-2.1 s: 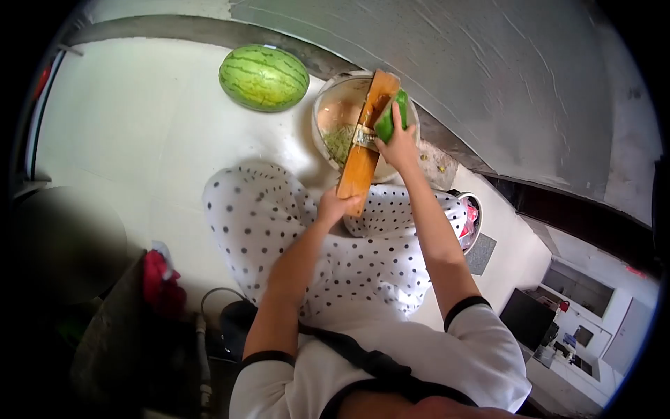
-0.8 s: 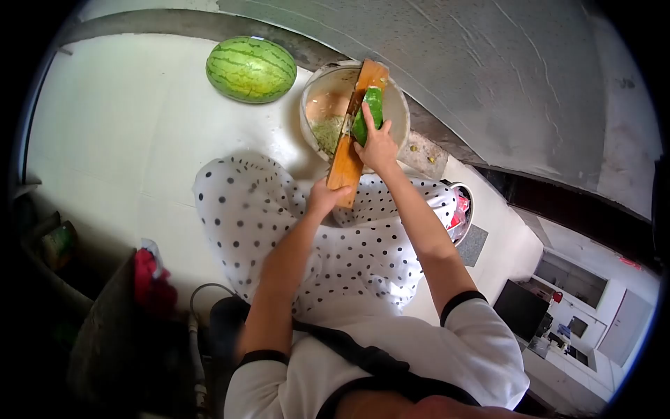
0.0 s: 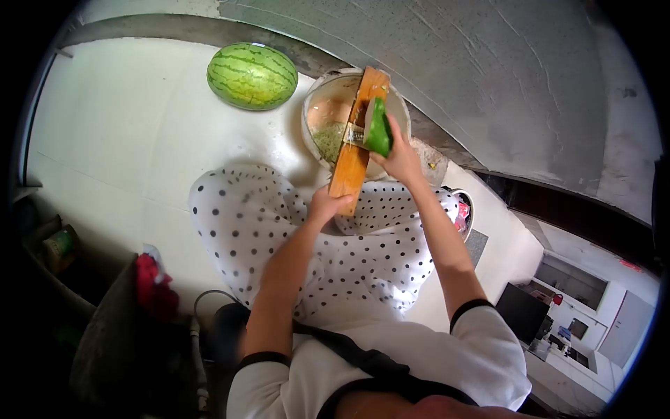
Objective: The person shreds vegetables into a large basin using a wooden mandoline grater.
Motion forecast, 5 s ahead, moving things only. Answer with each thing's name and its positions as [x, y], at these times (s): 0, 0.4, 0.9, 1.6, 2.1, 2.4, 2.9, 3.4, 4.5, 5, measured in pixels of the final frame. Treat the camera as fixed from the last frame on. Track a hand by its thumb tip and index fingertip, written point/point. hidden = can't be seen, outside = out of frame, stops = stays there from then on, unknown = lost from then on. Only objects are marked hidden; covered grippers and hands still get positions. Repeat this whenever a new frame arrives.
cut green gourd: [378, 128] [394, 162] [381, 162] [396, 158] [390, 168] [378, 174] [377, 163] [388, 157] [375, 163] [379, 158]
right hand: [375, 155]/[392, 117] [402, 170]/[396, 161] [379, 192]/[399, 157] [403, 169]/[406, 145] [423, 179]/[396, 176] [387, 188]/[385, 169] [397, 189]/[379, 156] [385, 172]/[407, 153] [374, 185]/[387, 166] [401, 186]/[379, 142]

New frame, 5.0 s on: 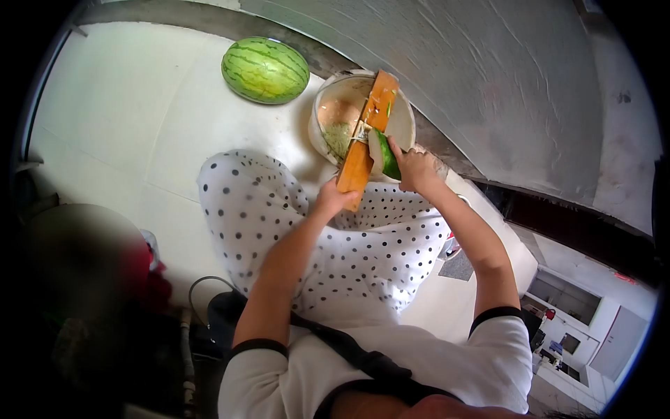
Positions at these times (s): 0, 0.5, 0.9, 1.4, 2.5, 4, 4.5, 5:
cut green gourd: [385, 155] [377, 165] [378, 131] [369, 154] [378, 130] [384, 119] [381, 127] [369, 153]
right hand: [406, 184]/[386, 140] [389, 197]/[384, 149] [390, 165]/[387, 119] [387, 171]/[369, 139] [379, 159]/[391, 117] [386, 144]/[392, 104] [386, 157]/[389, 110] [373, 179]/[377, 134]

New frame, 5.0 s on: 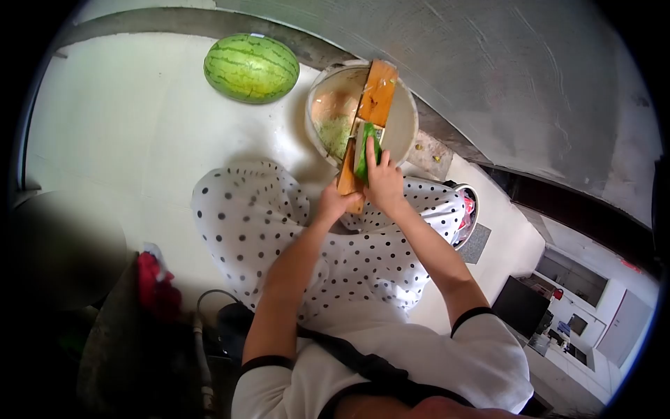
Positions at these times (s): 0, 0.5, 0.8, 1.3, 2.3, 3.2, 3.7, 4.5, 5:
cut green gourd: [367, 152] [380, 110] [367, 139] [383, 99] [374, 136] [372, 150] [373, 146] [378, 138] [373, 157]
right hand: [373, 178]/[374, 132] [384, 139]/[388, 93] [375, 171]/[367, 129] [384, 127]/[391, 84] [378, 162]/[379, 125] [376, 183]/[369, 143] [381, 179]/[370, 137] [378, 167]/[375, 126] [377, 185]/[376, 146]

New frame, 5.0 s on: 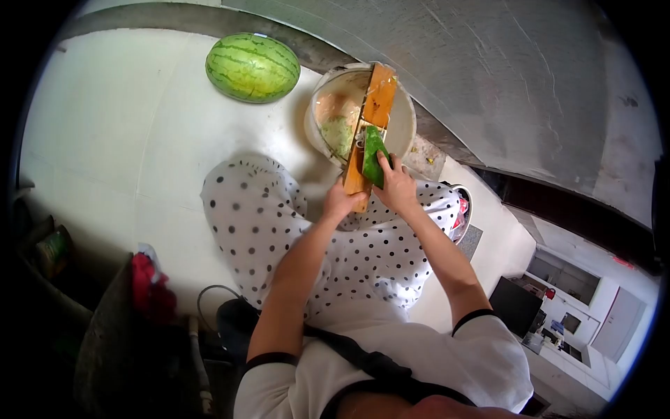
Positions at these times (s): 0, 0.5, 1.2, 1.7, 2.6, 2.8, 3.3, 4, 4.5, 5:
wooden mandoline grater: [370, 133] [372, 137] [359, 152] [352, 128] stops
cut green gourd: [375, 157] [409, 152] [388, 175] [380, 140] [372, 134] [360, 114] [366, 134] [363, 128] [359, 113] [368, 141]
left hand: [364, 194]/[350, 178] [368, 199]/[357, 183] [368, 189]/[364, 185] [358, 161]/[357, 160] [364, 165]/[344, 164] [362, 170]/[342, 168] [363, 172]/[344, 170] [364, 173]/[343, 169] stops
right hand: [378, 185]/[378, 147] [409, 162]/[414, 140] [398, 179]/[389, 173] [384, 153]/[388, 137] [376, 149]/[383, 119] [359, 130]/[371, 106] [370, 149]/[375, 109] [368, 145]/[370, 110] [356, 124]/[367, 103] [374, 154]/[370, 116]

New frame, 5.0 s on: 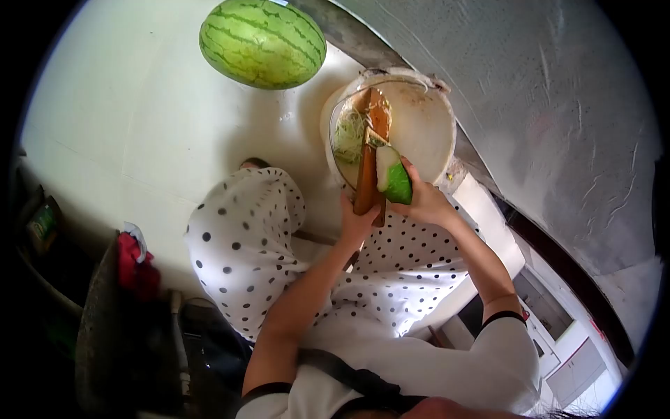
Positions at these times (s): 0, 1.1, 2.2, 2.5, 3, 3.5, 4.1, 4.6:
cut green gourd: [394, 176] [391, 172] [388, 174] [389, 135] [389, 165] [385, 138] [391, 148] [402, 170]
right hand: [396, 192]/[405, 147] [392, 196]/[404, 151] [389, 195]/[398, 147] [385, 153]/[396, 120] [389, 184]/[398, 142] [381, 154]/[393, 117] [389, 171]/[394, 137] [400, 193]/[410, 161]

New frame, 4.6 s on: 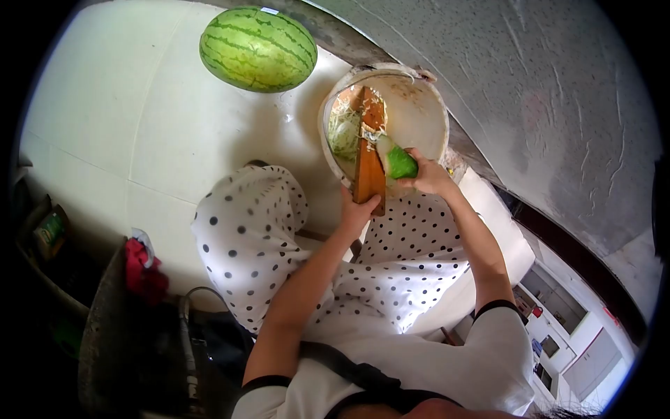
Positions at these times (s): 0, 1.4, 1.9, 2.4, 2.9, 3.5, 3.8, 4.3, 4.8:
cut green gourd: [397, 159] [383, 162] [378, 127] [384, 130] [383, 163] [379, 119] [382, 123] [377, 112] [379, 139]
right hand: [397, 181]/[404, 151] [385, 168]/[386, 138] [377, 137]/[385, 119] [382, 139]/[391, 121] [382, 167]/[388, 141] [378, 132]/[386, 114] [379, 133]/[388, 117] [377, 127]/[388, 116] [381, 151]/[390, 132]

